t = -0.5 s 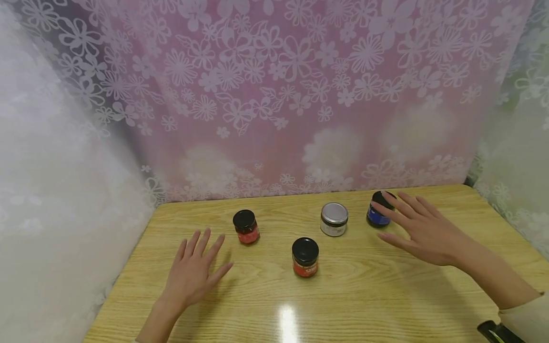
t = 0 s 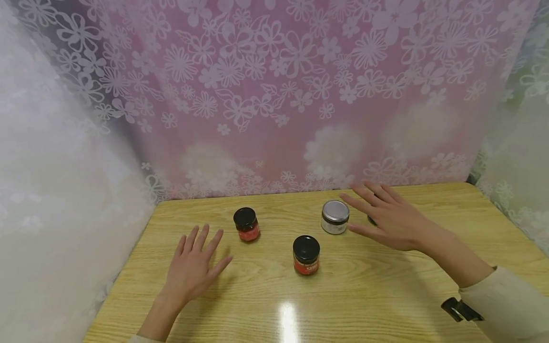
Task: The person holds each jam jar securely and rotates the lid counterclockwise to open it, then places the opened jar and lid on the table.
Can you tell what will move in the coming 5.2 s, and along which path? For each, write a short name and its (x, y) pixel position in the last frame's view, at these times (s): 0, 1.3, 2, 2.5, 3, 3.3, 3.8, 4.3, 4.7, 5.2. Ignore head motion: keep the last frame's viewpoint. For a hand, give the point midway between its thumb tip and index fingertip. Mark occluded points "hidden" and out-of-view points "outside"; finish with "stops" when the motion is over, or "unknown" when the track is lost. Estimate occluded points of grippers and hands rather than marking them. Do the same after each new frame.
left hand: (233, 244) (234, 234) (239, 229) (242, 227) (245, 226) (247, 225) (251, 224) (254, 224) stops
right hand: (352, 210) (298, 198) unknown

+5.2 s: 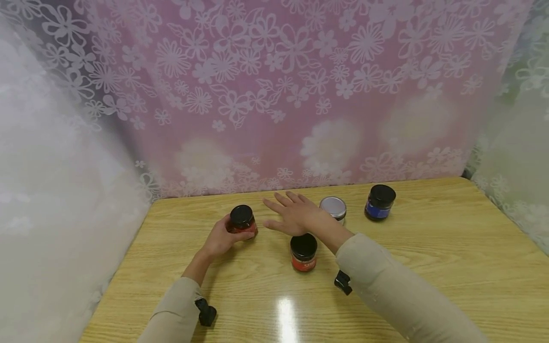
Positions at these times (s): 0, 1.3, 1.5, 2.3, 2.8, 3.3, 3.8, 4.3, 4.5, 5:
jam jar with red label: (244, 225) (248, 218) (254, 220) (274, 243) (298, 261) (309, 282) (314, 286) (312, 285) (312, 285) (313, 294)
black jar lid with white inside: (241, 213) (248, 207) (255, 209) (280, 231) (310, 248) (324, 273) (327, 278) (327, 277) (327, 277) (329, 286)
left hand: (254, 223) (262, 218) (267, 220) (288, 242) (312, 263) (324, 280) (327, 284) (328, 282) (330, 282) (329, 289)

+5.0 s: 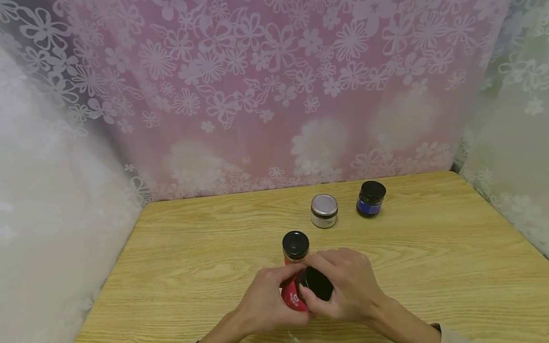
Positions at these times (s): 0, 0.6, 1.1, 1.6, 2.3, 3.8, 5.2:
jam jar with red label: (302, 293) (304, 300) (302, 301) (301, 298) (297, 295) (291, 297) (290, 300)
black jar lid with white inside: (317, 284) (319, 293) (317, 293) (317, 289) (313, 286) (307, 289) (305, 291)
left hand: (319, 288) (323, 301) (320, 301) (321, 300) (315, 296) (307, 303) (305, 304)
right hand: (306, 275) (310, 286) (308, 287) (306, 284) (304, 286) (301, 286) (297, 288)

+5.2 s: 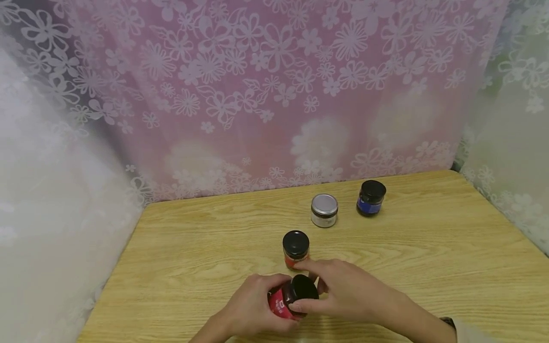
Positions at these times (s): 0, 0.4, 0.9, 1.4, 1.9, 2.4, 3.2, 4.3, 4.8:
jam jar with red label: (290, 299) (288, 299) (287, 305) (284, 298) (285, 301) (285, 307) (283, 301) (280, 313) (277, 310)
black jar lid with white inside: (305, 290) (305, 290) (304, 299) (300, 289) (300, 291) (300, 300) (298, 293) (295, 306) (295, 301)
left hand: (305, 303) (305, 303) (304, 308) (301, 303) (300, 307) (301, 310) (298, 306) (293, 316) (291, 313)
right hand: (297, 287) (298, 296) (299, 303) (295, 281) (297, 295) (298, 307) (293, 294) (293, 311) (295, 307)

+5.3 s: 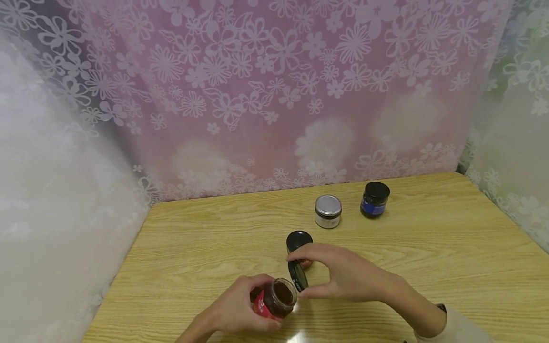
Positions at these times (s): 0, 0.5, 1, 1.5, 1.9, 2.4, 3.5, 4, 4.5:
jam jar with red label: (274, 299) (261, 282) (251, 256) (244, 243) (238, 234) (237, 226) (239, 222) stops
black jar lid with white inside: (298, 275) (295, 268) (287, 262) (275, 264) (263, 265) (259, 268) (257, 266) stops
left hand: (288, 305) (275, 285) (264, 257) (257, 244) (252, 234) (249, 225) (251, 219) (248, 222) (230, 233)
right hand: (299, 277) (296, 268) (287, 262) (274, 264) (264, 265) (259, 268) (258, 266) stops

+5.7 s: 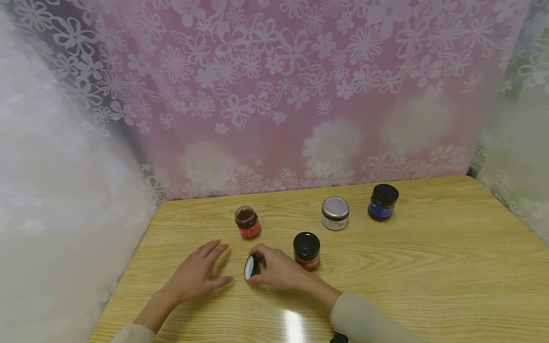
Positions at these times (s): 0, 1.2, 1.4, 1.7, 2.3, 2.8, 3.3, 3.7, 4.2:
left hand: (237, 260) (236, 267) (236, 267) (236, 268) (234, 269) (233, 263) (246, 258) (262, 259) (280, 264)
right hand: (253, 266) (256, 268) (255, 268) (256, 269) (253, 267) (255, 255) (297, 239) (319, 239) (331, 246)

